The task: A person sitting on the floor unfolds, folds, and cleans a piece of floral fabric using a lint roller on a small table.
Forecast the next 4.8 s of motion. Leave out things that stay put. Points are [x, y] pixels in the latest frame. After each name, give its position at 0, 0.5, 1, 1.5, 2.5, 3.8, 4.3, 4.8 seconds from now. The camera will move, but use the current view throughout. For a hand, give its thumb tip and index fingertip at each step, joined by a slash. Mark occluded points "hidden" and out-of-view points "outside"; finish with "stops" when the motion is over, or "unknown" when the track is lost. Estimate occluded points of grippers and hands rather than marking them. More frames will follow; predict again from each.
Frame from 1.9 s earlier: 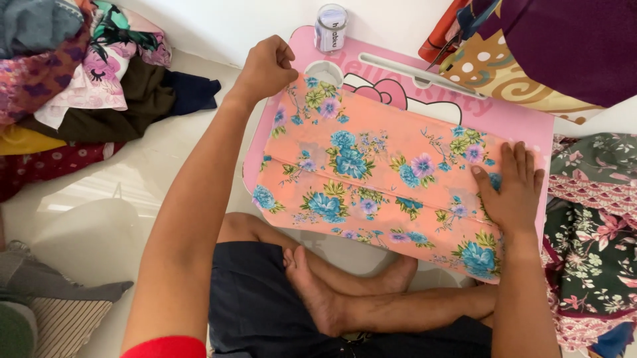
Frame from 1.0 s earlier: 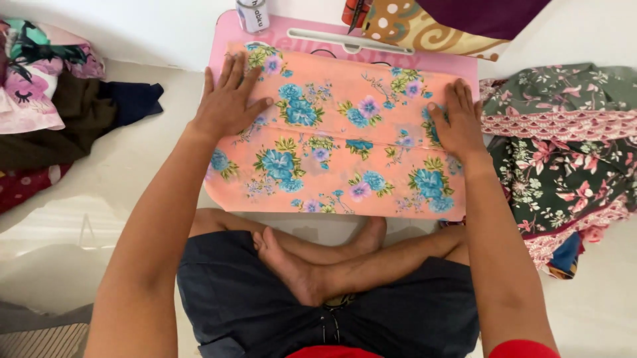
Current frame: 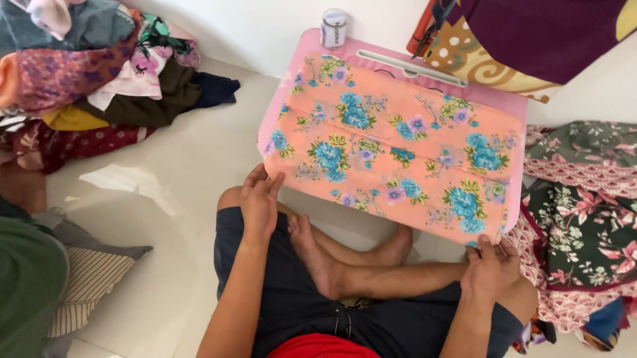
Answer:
left hand: [267, 183]/[265, 166] [278, 184]/[262, 159] [280, 180]/[263, 156] [278, 176]/[268, 169] [258, 174]/[257, 165] [261, 169]/[250, 163] [307, 108]/[288, 95] [300, 106]/[291, 101]
right hand: [488, 240]/[501, 240] [507, 244]/[518, 244] [502, 241]/[516, 239] [288, 187]/[291, 178] [297, 148]/[301, 126] [327, 134]/[340, 107] [463, 179]/[483, 150] [350, 156]/[361, 122]

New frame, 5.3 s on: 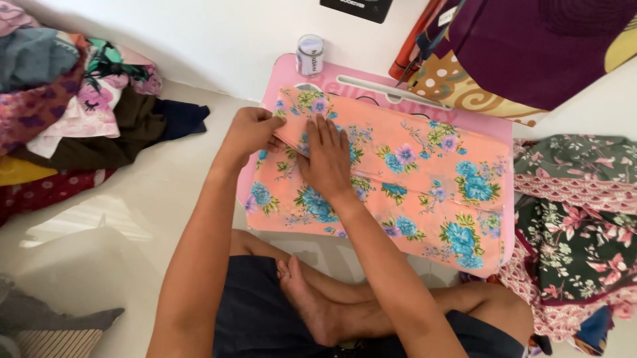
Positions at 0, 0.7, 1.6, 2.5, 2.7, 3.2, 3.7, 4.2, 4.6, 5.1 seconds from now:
peach floral fabric: [376, 179] [380, 177] [382, 176] [389, 181] [387, 181] [383, 187] [378, 183] [378, 188] stops
left hand: [279, 121]/[276, 126] [278, 126]/[273, 132] [273, 130]/[268, 128] [298, 133]/[284, 113] [327, 157]/[309, 130] [321, 164]/[298, 136] [330, 130]/[308, 103] [321, 131]/[296, 103] [321, 130]/[292, 99] [307, 130]/[281, 96]
right hand: [301, 155]/[309, 121] [488, 199]/[492, 175] [495, 193]/[501, 176] [527, 194]/[520, 176] [470, 193]/[486, 174] [461, 201]/[477, 179] [451, 157]/[466, 136] [456, 161]/[477, 142] [474, 161]/[496, 140] outside

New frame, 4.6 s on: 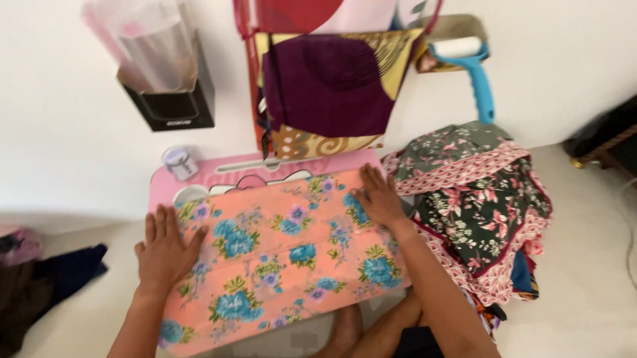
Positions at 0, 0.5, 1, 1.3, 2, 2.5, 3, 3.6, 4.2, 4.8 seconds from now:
blue lint roller: [473, 70] [473, 70] [477, 75] [350, 164] [362, 190] [263, 206] [257, 204] [313, 201] [266, 220] [300, 197]
left hand: [205, 227]/[171, 210] [196, 230]/[162, 210] [201, 230]/[166, 208] [206, 235]/[170, 219] [206, 239]/[169, 220] [157, 231]/[143, 220] [167, 237]/[149, 227] [152, 234]/[139, 229] [160, 269]/[150, 259] [194, 236]/[178, 216]
right hand: [352, 192]/[361, 167] [449, 120]/[462, 107] [473, 104]/[491, 80] [373, 176]/[370, 156] [380, 192]/[371, 184] [285, 209]/[275, 197] [281, 209]/[271, 197] [335, 202]/[325, 190] [294, 220]/[282, 208] [322, 201]/[316, 186]

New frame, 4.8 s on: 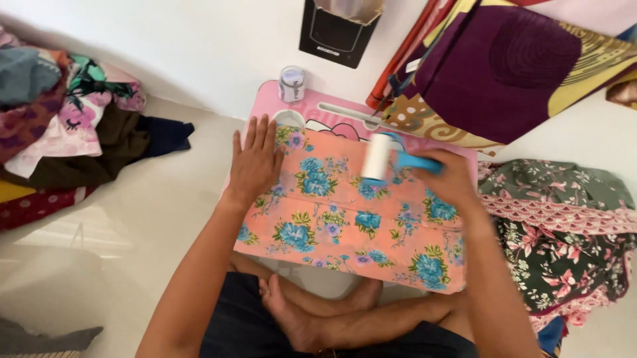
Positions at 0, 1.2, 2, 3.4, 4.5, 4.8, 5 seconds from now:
blue lint roller: [397, 160] [328, 163] [468, 202] [400, 166] [455, 205] [455, 183] [395, 160]
left hand: [281, 149]/[273, 123] [270, 137]/[267, 125] [274, 147]/[269, 126] [233, 141]/[214, 120] [256, 163]/[254, 141] [255, 162]/[250, 139] [254, 161]/[248, 137]
right hand: [413, 174]/[415, 157] [345, 172]/[343, 158] [484, 219]/[484, 199] [416, 182]/[416, 165] [474, 219]/[472, 201] [470, 198]/[470, 181] [416, 171]/[412, 158]

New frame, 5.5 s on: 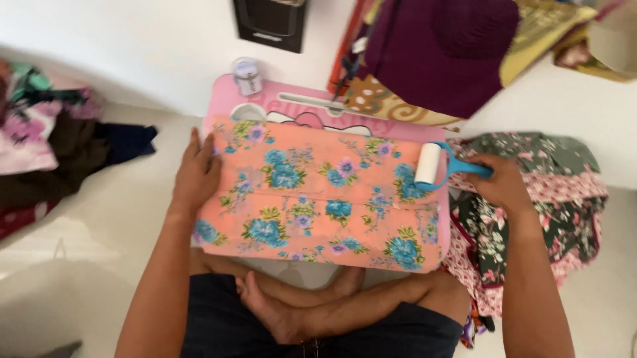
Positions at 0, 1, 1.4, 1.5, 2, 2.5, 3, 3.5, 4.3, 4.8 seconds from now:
blue lint roller: [450, 166] [231, 140] [272, 132] [293, 135] [456, 166] [303, 159] [373, 161] [467, 182] [619, 68] [613, 84]
left hand: [219, 159]/[210, 135] [165, 141]/[179, 126] [220, 156]/[220, 138] [224, 160]/[223, 139] [215, 163]/[219, 140] [215, 161]/[214, 139] [213, 159]/[210, 136] [209, 159]/[209, 138] [207, 148]/[203, 131] [202, 228]/[164, 216]
right hand: [466, 179]/[464, 166] [246, 148]/[242, 133] [287, 140]/[282, 127] [310, 143]/[305, 129] [472, 178]/[471, 160] [320, 163]/[313, 149] [388, 173]/[386, 158] [480, 202]/[490, 185] [601, 99]/[628, 84] [479, 233]/[509, 226]

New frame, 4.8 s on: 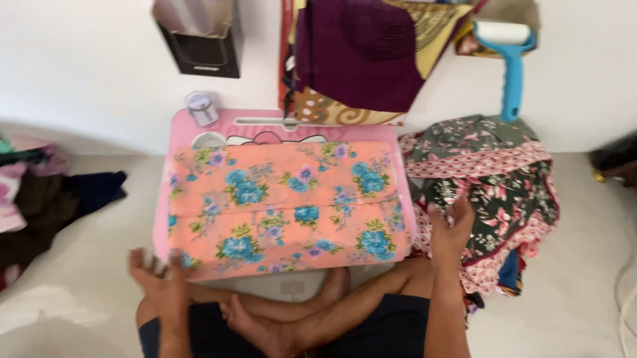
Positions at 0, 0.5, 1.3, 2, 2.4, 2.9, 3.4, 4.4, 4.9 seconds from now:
peach floral fabric: [289, 207] [289, 203] [283, 209] [284, 211] [275, 200] [280, 178] [283, 178] [278, 180] [280, 195]
left hand: [174, 255]/[134, 251] [193, 276]/[184, 264] [165, 303]/[163, 291] [161, 310]/[161, 293] [135, 258]/[134, 245] [172, 148]/[172, 155] [171, 148]/[170, 154] [161, 219]/[143, 194] [165, 206]/[159, 188]
right hand: [435, 208]/[461, 197] [395, 239]/[400, 232] [405, 261]/[404, 251] [408, 268]/[401, 255] [415, 230]/[405, 214] [371, 148]/[371, 152] [375, 148]/[381, 158] [345, 218]/[353, 189] [357, 205]/[363, 181]

